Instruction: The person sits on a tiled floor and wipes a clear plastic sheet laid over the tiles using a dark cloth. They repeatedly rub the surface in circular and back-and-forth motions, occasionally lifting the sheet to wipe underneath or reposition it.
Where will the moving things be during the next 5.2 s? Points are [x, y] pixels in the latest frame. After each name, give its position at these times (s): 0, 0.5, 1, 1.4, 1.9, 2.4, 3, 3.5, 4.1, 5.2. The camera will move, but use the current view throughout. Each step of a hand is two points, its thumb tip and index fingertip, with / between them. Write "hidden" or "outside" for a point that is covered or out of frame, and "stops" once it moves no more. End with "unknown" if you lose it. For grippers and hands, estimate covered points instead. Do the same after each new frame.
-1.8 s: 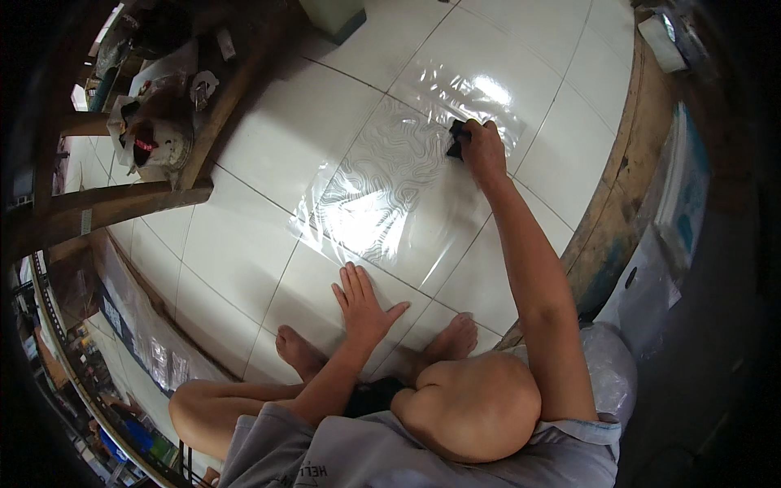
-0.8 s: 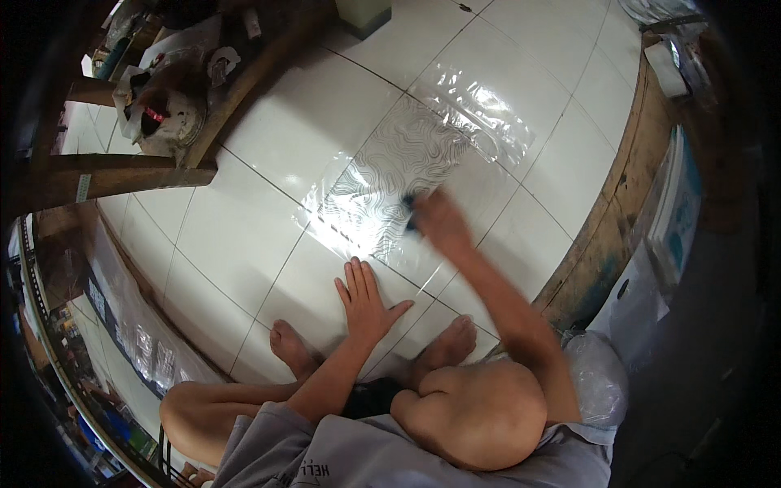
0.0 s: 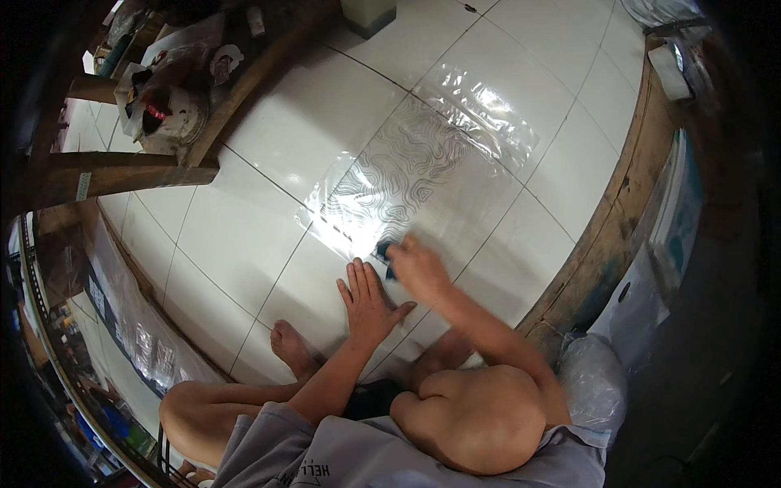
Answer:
dark teal cloth: [387, 257] [466, 142] [397, 220] [472, 137] [433, 240] [412, 257] [413, 267] [412, 275] [401, 262] [442, 272]
right hand: [395, 264]/[395, 256] [471, 136]/[474, 129] [404, 221]/[405, 215] [478, 127]/[480, 123] [446, 230]/[436, 213] [429, 259]/[425, 245] [433, 259]/[424, 243] [452, 259]/[440, 256] [442, 269]/[434, 271] [475, 247]/[457, 242]

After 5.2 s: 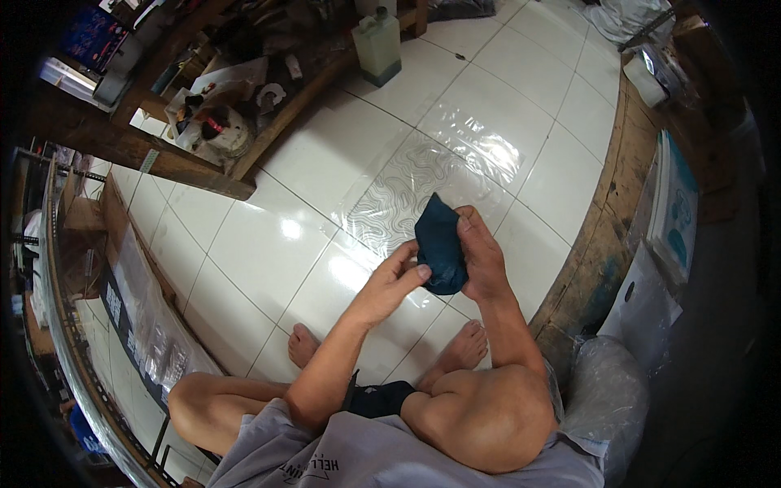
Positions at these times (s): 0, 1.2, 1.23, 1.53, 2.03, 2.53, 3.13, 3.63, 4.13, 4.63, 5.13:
dark teal cloth: [441, 246] [405, 269] [405, 264] [405, 263] [402, 266] [417, 281] [395, 258] [384, 266] [454, 176] [382, 273] [449, 163]
left hand: [423, 264]/[426, 239] [386, 249]/[396, 251] [383, 246]/[395, 249] [396, 254]/[406, 247] [386, 265]/[395, 240] [403, 261]/[409, 257] [397, 290]/[367, 252] [398, 296]/[363, 258] [404, 298]/[362, 261] [396, 295]/[361, 254] [402, 294]/[359, 253]
right hand: [462, 218]/[449, 217] [429, 257]/[420, 246] [430, 256]/[421, 244] [416, 266]/[409, 255] [403, 286]/[405, 256] [405, 291]/[421, 280] [401, 270]/[398, 260] [392, 276]/[388, 268] [464, 172]/[458, 163] [393, 278]/[391, 270] [452, 165]/[449, 156]

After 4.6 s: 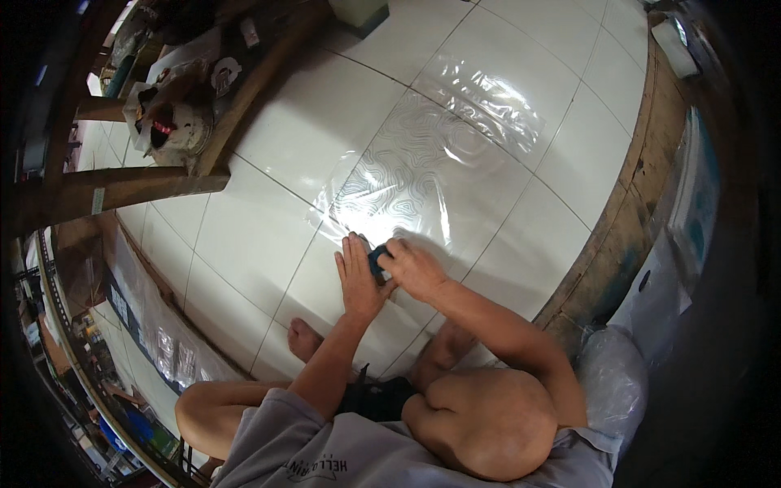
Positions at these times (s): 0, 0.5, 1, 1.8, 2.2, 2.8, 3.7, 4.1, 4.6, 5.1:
dark teal cloth: [379, 262] [457, 128] [469, 125] [418, 169] [447, 120] [416, 152] [413, 212] [397, 228] [379, 246] [447, 136]
right hand: [393, 267]/[390, 259] [460, 132]/[457, 120] [476, 126]/[476, 119] [426, 178]/[418, 161] [451, 121]/[454, 117] [423, 157]/[423, 150] [413, 212]/[405, 197] [385, 242]/[383, 236] [383, 260]/[382, 253] [450, 127]/[447, 125]

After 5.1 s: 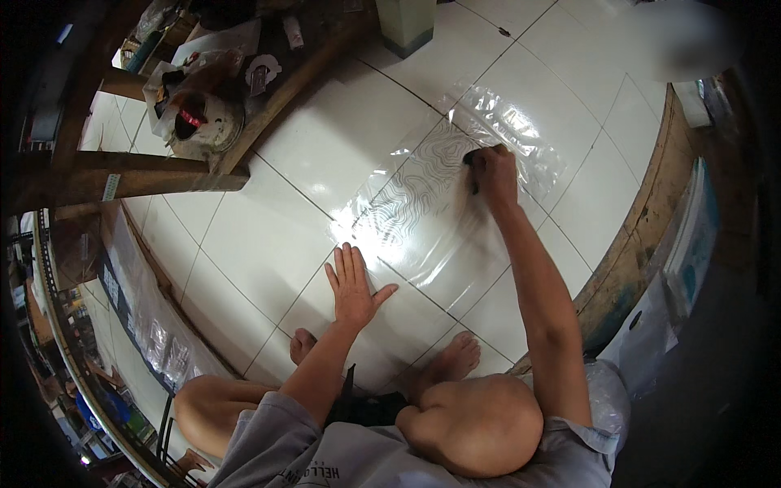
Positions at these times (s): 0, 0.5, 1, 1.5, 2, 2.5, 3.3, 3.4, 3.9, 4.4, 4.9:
dark teal cloth: [472, 168] [476, 169] [465, 158] [387, 242] [369, 238] [418, 263] [392, 255] [397, 256] [391, 258] [359, 237] [365, 240]
right hand: [476, 160]/[473, 157] [479, 164]/[479, 162] [467, 152]/[466, 150] [395, 253]/[392, 248] [377, 248]/[375, 242] [427, 270]/[426, 269] [402, 261]/[398, 258] [409, 259]/[405, 256] [402, 262]/[397, 260] [366, 238]/[362, 235] [365, 235]/[364, 234]

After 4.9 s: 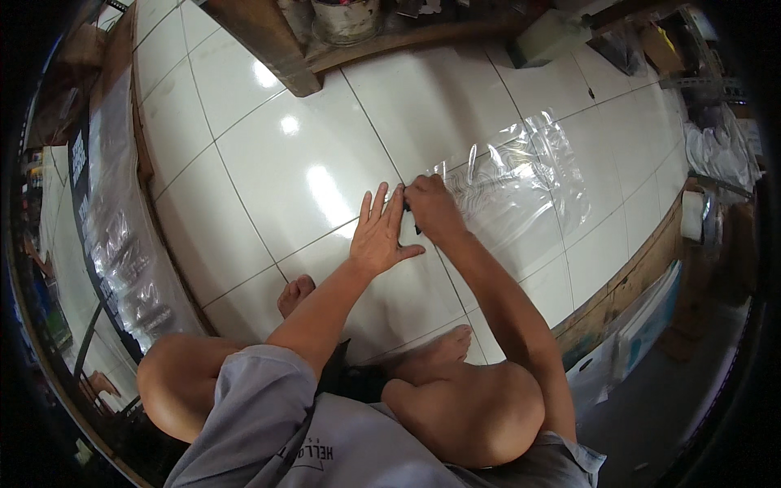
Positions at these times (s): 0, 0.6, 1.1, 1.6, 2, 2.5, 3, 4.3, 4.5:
dark teal cloth: [411, 206] [477, 290] [473, 291] [452, 233] [424, 239] [478, 197] [499, 227] [513, 286] [511, 299]
left hand: [422, 252]/[398, 188] [417, 247]/[397, 187] [413, 245]/[395, 185] [425, 250]/[410, 203] [423, 254]/[406, 203] [425, 261]/[406, 206] [428, 254]/[412, 205] [497, 282]/[503, 277] [504, 290]/[501, 285]
right hand: [414, 201]/[413, 200] [485, 291]/[483, 290] [480, 295]/[478, 292] [454, 230]/[461, 223] [433, 260]/[430, 244] [487, 207]/[483, 197] [513, 233]/[504, 216] [567, 244]/[554, 245] [554, 247]/[545, 243]

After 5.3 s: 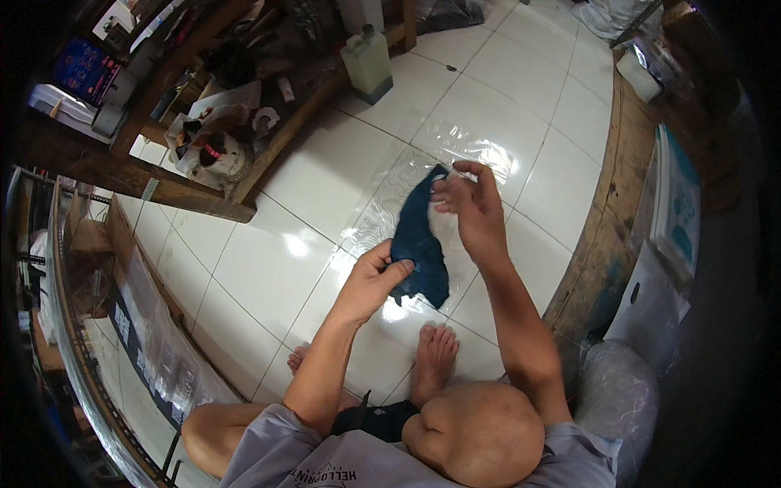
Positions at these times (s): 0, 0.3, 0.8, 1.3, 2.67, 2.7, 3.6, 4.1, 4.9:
dark teal cloth: [419, 246] [394, 253] [381, 241] [388, 239] [397, 265] [396, 264] [401, 258] [410, 288] [373, 257]
left hand: [411, 264]/[417, 253] [376, 239]/[388, 230] [334, 221]/[344, 212] [345, 231]/[361, 219] [401, 267]/[403, 249] [400, 267]/[400, 249] [390, 248]/[404, 251] [399, 266]/[411, 260] [391, 288]/[350, 258]
right hand: [450, 176]/[450, 171] [417, 258]/[417, 238] [432, 266]/[432, 255] [449, 226]/[437, 218] [426, 256]/[415, 225] [425, 258]/[413, 227] [409, 272]/[405, 252] [404, 299]/[400, 262] [384, 274]/[379, 261]

